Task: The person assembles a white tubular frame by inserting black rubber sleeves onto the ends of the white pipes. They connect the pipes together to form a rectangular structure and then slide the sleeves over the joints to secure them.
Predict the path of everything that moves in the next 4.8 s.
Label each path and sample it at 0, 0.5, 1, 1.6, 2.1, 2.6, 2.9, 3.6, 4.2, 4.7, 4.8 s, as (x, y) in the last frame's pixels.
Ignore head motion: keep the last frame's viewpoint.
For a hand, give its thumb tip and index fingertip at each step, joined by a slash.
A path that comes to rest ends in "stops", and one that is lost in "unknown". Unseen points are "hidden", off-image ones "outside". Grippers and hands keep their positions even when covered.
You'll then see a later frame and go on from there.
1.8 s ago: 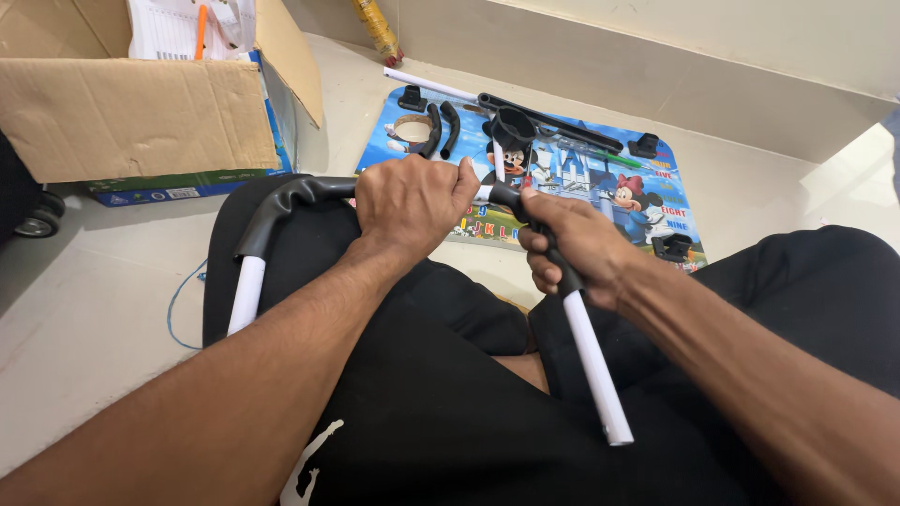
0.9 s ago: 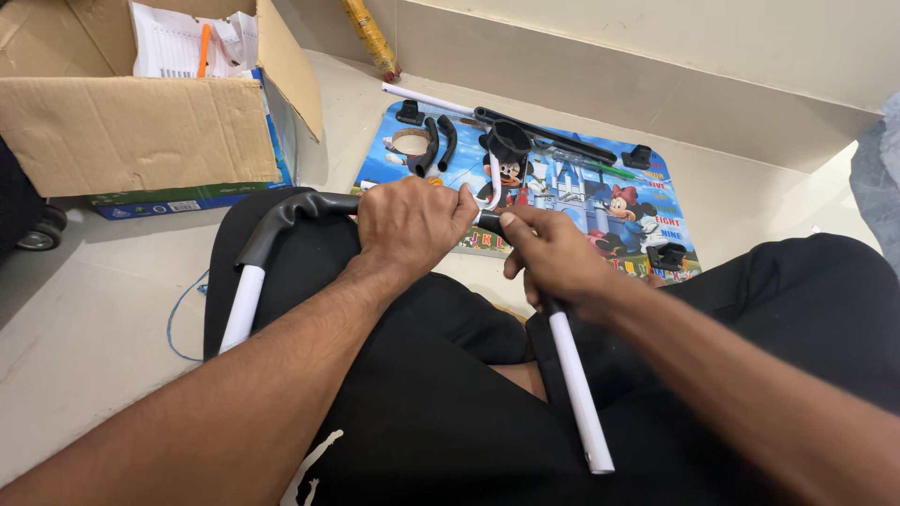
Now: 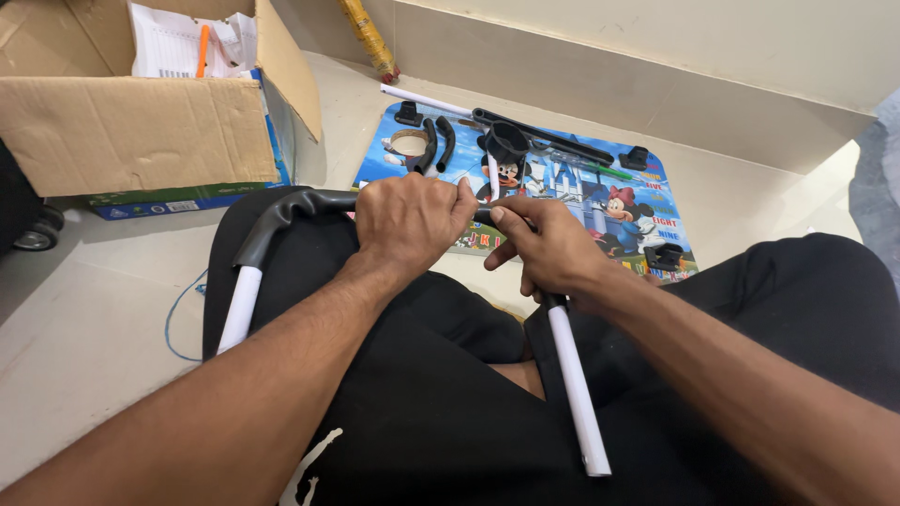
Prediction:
white U-shaped tube frame with black sleeves: (474, 212) (470, 216) (462, 213) (452, 204) (454, 200) (455, 200) (453, 213) (440, 191) (495, 116) (526, 126) (527, 119)
left hand: (471, 186)/(439, 215) (474, 190)/(442, 215) (467, 189)/(436, 211) (445, 186)/(407, 215) (446, 180)/(410, 208) (449, 180)/(414, 205) (450, 187)/(412, 215) (428, 171)/(401, 153) (427, 113)/(418, 99) (464, 107)/(456, 107) (463, 107)/(458, 102)
right hand: (498, 213)/(491, 223) (504, 204)/(488, 231) (524, 212)/(497, 253) (523, 201)/(507, 236) (515, 194)/(501, 225) (505, 197)/(496, 228) (502, 205)/(503, 241) (504, 218)/(501, 232) (576, 161)/(585, 167) (587, 152)/(590, 161) (591, 151)/(593, 170)

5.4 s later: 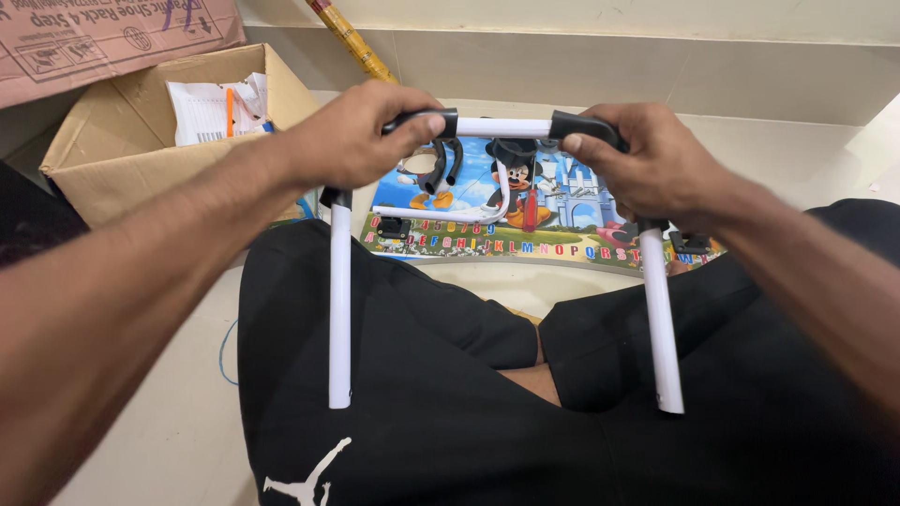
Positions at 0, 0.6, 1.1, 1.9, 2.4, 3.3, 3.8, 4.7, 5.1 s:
white U-shaped tube frame with black sleeves: (502, 128) (485, 144) (493, 142) (500, 143) (499, 160) (502, 164) (509, 161) (508, 170) (521, 127)
left hand: (446, 121)/(441, 131) (405, 130)/(398, 164) (405, 119)/(415, 172) (418, 124)/(419, 167) (418, 137)/(408, 187) (430, 142)/(429, 177) (435, 136)/(429, 183) (416, 135)/(427, 173) (387, 167)/(408, 179)
right hand: (570, 144)/(578, 161) (599, 122)/(582, 160) (588, 129)/(573, 177) (575, 169)/(576, 168) (606, 153)/(588, 185) (586, 178)/(584, 187) (592, 176)/(582, 163) (586, 179)/(575, 175) (646, 131)/(618, 155)

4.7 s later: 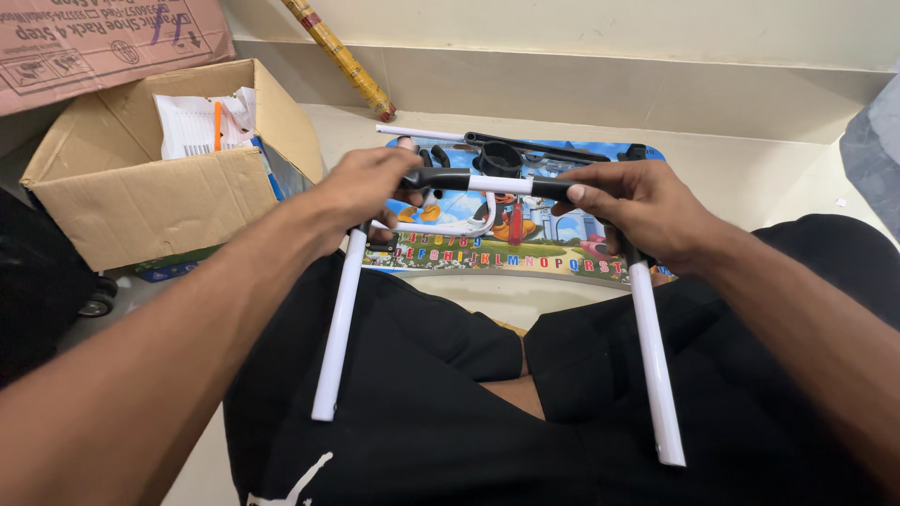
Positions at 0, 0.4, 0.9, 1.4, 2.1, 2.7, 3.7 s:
white U-shaped tube frame with black sleeves: (499, 184) (511, 143) (525, 139) (505, 118) (504, 199) (512, 250) (510, 256)
left hand: (409, 149)/(420, 186) (381, 180)/(401, 191) (401, 214)/(425, 209) (395, 209)/(416, 196) (408, 213)/(433, 217) (390, 211)/(401, 221) (400, 226)/(399, 238)
right hand: (574, 194)/(563, 190) (630, 149)/(604, 171) (634, 198)/(619, 197) (630, 211)/(609, 203) (637, 216)/(619, 222) (669, 180)/(635, 178) (665, 189)/(637, 193)

